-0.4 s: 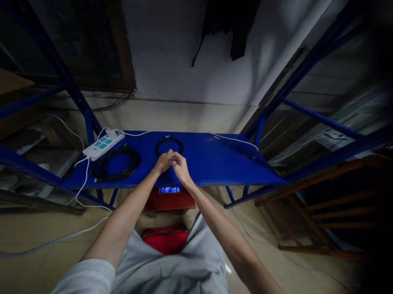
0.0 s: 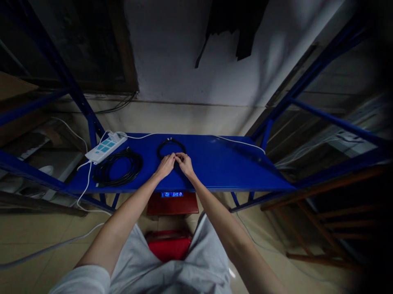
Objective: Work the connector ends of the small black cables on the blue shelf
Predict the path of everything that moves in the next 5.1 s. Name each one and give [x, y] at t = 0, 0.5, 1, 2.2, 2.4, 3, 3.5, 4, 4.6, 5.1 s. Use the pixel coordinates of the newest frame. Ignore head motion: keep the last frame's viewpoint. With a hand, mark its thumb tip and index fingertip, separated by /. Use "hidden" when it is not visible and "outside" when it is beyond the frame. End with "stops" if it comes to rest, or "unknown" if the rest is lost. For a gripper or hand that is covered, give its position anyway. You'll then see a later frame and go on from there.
right hand: [175, 157]/[174, 155] [181, 155]/[181, 157] [177, 156]/[177, 157] [183, 154]/[182, 156] [180, 158]/[179, 159] [177, 162]/[178, 161] [180, 160]/[178, 162] [178, 163]/[178, 163] stops

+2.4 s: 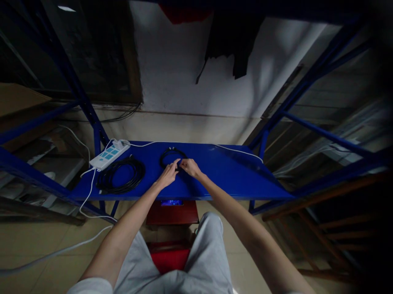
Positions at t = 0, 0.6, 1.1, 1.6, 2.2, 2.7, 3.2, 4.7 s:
left hand: [176, 172]/[180, 160] [177, 168]/[177, 168] [177, 170]/[179, 168] [178, 173]/[180, 171] [177, 173]/[178, 174] stops
right hand: [181, 166]/[180, 167] [178, 170]/[178, 169] [181, 168]/[179, 170] [178, 171]/[179, 171] stops

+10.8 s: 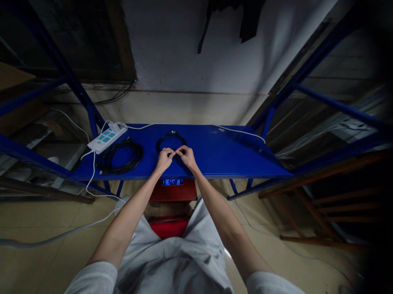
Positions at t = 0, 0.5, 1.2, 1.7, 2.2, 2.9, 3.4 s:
left hand: [175, 152]/[176, 155] [174, 151]/[175, 154] [175, 153]/[176, 154] [174, 152]/[176, 154] [172, 151]/[174, 154] [170, 151]/[172, 154] [166, 152]/[167, 147]
right hand: [176, 151]/[176, 152] [177, 152]/[177, 153] [176, 151]/[176, 153] [177, 151]/[176, 153] [176, 151]/[175, 152] [177, 153]/[175, 155] [190, 149]/[189, 144]

